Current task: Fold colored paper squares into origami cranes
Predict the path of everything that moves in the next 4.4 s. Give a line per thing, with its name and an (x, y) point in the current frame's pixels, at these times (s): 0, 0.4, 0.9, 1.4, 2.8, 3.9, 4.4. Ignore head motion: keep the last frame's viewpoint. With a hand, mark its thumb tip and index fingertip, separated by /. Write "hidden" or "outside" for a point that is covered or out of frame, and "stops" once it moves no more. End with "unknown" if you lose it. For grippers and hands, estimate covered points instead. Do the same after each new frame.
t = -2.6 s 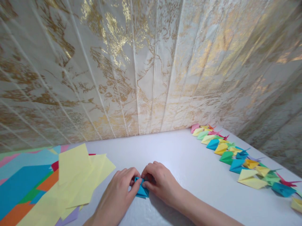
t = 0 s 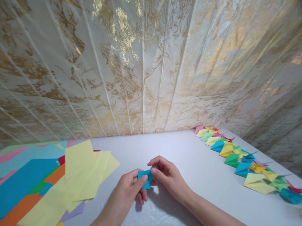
blue partly folded origami paper: (145, 178) (146, 177) (145, 177) (146, 179) (152, 173) (142, 182) (143, 182)
left hand: (152, 174)/(150, 184) (150, 173)/(149, 182) (150, 173)/(150, 182) (150, 175)/(150, 183) (148, 174)/(153, 179) (137, 187)/(147, 184) (138, 181)/(142, 188)
right hand: (149, 170)/(149, 171) (150, 166)/(154, 173) (155, 159)/(154, 169) (150, 167)/(155, 175) (155, 159)/(160, 168) (147, 185)/(143, 181) (145, 187)/(145, 184)

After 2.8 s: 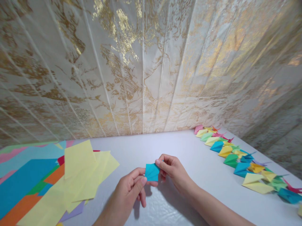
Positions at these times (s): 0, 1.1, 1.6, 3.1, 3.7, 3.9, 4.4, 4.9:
blue partly folded origami paper: (152, 173) (142, 182) (143, 182) (143, 184) stops
left hand: (148, 174)/(152, 179) (137, 187)/(146, 184) (138, 181)/(141, 188) (143, 177)/(143, 181) (141, 184)/(144, 181) (140, 187)/(144, 182) (141, 185)/(146, 180) (143, 175)/(143, 180)
right hand: (155, 159)/(159, 168) (147, 185)/(143, 181) (145, 187)/(145, 185) (149, 182)/(147, 179) (149, 180)/(147, 181) (148, 181)/(147, 180) (147, 183)/(145, 180) (145, 182)/(146, 179)

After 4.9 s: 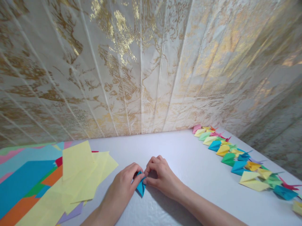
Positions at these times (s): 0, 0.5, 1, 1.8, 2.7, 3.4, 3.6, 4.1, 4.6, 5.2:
blue partly folded origami paper: (141, 185) (142, 185) (142, 186) (143, 186) (147, 174) (145, 178) (145, 176) (144, 171) (149, 175) (147, 175)
left hand: (142, 175)/(142, 180) (142, 175)/(143, 181) (141, 182)/(144, 180) (140, 182)/(144, 177) (148, 181)/(149, 169) (148, 180)/(150, 171) (149, 179)/(151, 170) (145, 172)/(146, 171) (146, 174)/(149, 172) (145, 173)/(145, 176)
right hand: (144, 182)/(145, 179) (144, 185)/(145, 179) (145, 190)/(146, 178) (146, 180)/(148, 180) (150, 174)/(146, 172) (153, 176)/(144, 178) (151, 174)/(144, 176) (148, 175)/(146, 173) (154, 176)/(151, 178) (146, 175)/(146, 175)

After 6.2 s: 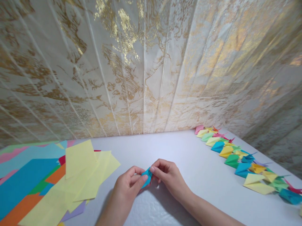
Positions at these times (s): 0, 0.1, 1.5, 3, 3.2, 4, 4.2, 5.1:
blue partly folded origami paper: (147, 178) (147, 178) (148, 178) (149, 179) (146, 182) (142, 182) (142, 183) (145, 181)
left hand: (149, 175)/(146, 179) (149, 175)/(146, 179) (140, 194)/(148, 181) (141, 206)/(145, 189) (137, 209)/(142, 190) (132, 208)/(135, 189) (128, 206)/(132, 189) (141, 182)/(147, 180)
right hand: (148, 167)/(151, 175) (149, 166)/(151, 175) (151, 174)/(152, 180) (148, 181)/(147, 171) (155, 175)/(148, 166) (154, 182)/(147, 183) (158, 182)/(148, 184) (153, 178)/(149, 182)

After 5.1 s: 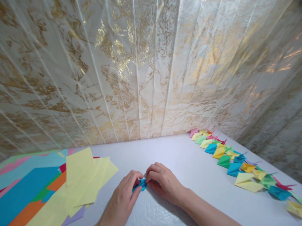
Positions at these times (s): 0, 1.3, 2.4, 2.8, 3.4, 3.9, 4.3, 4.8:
blue partly folded origami paper: (142, 185) (143, 182) (144, 188) (145, 188) (145, 188) (145, 187) (145, 187) (139, 178)
left hand: (138, 186)/(144, 184) (138, 178)/(139, 184) (140, 183)/(140, 192) (141, 186)/(142, 192) (143, 185)/(141, 191) (141, 184)/(140, 190) (141, 184)/(141, 192) (136, 178)/(135, 184)
right hand: (149, 182)/(146, 185) (146, 180)/(149, 184) (144, 185)/(146, 190) (144, 183)/(146, 185) (145, 183)/(144, 188) (145, 182)/(144, 187) (142, 185)/(144, 188) (148, 171)/(153, 178)

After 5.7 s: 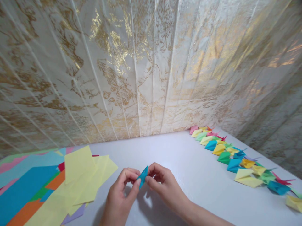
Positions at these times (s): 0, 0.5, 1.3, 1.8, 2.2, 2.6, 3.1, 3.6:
blue partly folded origami paper: (143, 177) (142, 179) (144, 185) (143, 182) (142, 181) stops
left hand: (139, 180)/(138, 182) (144, 179)/(142, 188) (145, 182)/(144, 192) (143, 181)/(143, 191) (143, 178)/(140, 188) (142, 179)/(140, 188) (141, 174)/(140, 181) (146, 182)/(146, 181)
right hand: (145, 181)/(145, 180) (145, 180)/(147, 178) (142, 178)/(147, 179) (145, 178)/(147, 180) (144, 178)/(147, 181) (145, 182)/(147, 184) (149, 170)/(149, 175) (145, 183)/(147, 183)

